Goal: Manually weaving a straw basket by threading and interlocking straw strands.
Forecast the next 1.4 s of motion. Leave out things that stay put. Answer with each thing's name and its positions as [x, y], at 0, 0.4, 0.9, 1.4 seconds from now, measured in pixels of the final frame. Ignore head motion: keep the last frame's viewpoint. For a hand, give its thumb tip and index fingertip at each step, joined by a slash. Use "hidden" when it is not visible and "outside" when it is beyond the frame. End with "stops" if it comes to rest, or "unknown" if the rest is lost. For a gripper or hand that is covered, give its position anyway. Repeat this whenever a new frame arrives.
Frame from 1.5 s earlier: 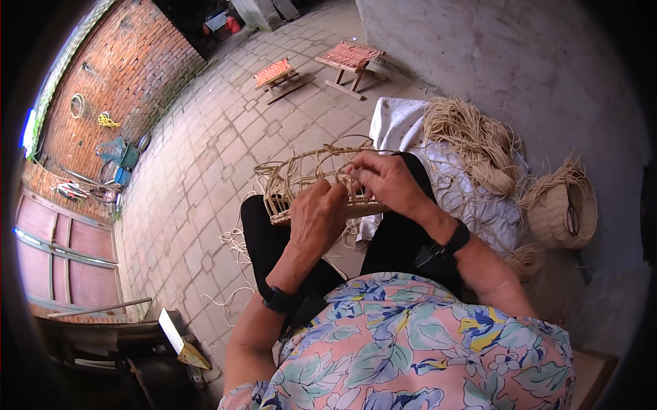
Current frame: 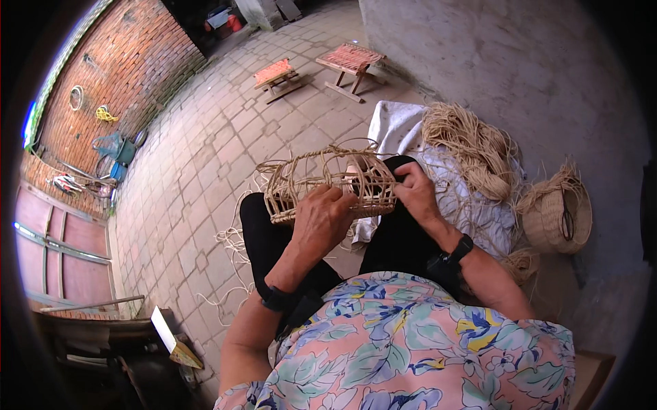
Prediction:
straw weaving strand: hidden hidden [386, 169] [411, 168]
left hand: [353, 214]/[352, 204] [344, 209]/[343, 199] [328, 194]/[319, 180] [222, 167]/[223, 151]
right hand: [394, 191]/[398, 177] [379, 184]/[387, 181] [384, 170]/[396, 173] [422, 173]/[429, 181]

